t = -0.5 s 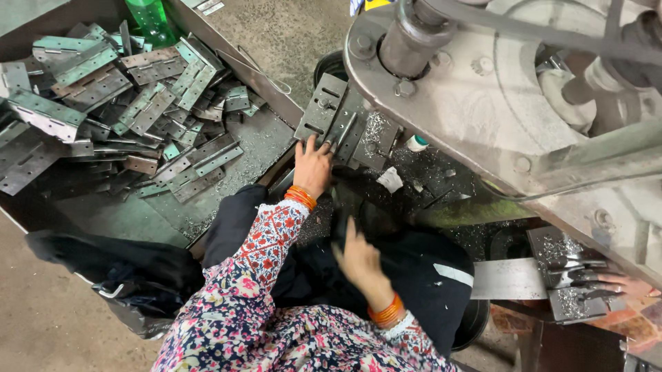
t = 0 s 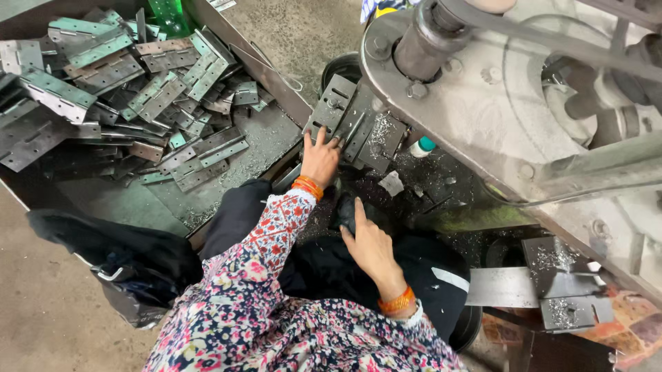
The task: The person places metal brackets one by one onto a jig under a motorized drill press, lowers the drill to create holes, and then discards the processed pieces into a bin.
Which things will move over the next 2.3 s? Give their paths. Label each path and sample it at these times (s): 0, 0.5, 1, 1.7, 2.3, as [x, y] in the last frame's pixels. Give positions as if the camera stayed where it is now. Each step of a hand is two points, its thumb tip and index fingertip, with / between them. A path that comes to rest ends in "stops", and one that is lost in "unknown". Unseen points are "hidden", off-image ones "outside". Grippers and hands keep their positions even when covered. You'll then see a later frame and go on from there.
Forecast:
metal hinge bracket: [355, 130] [353, 122] [355, 119] [358, 107] [361, 109]
black drill press lever: [352, 212] [345, 224] [337, 239] [337, 238] [352, 218]
left hand: [335, 154]/[339, 143] [340, 144]/[340, 137] [338, 145]/[343, 131] [346, 134]/[349, 124] [352, 126]/[352, 122]
right hand: [343, 230]/[361, 200] [336, 247]/[355, 215] [327, 262]/[348, 231] [332, 261]/[348, 228] [343, 238]/[358, 207]

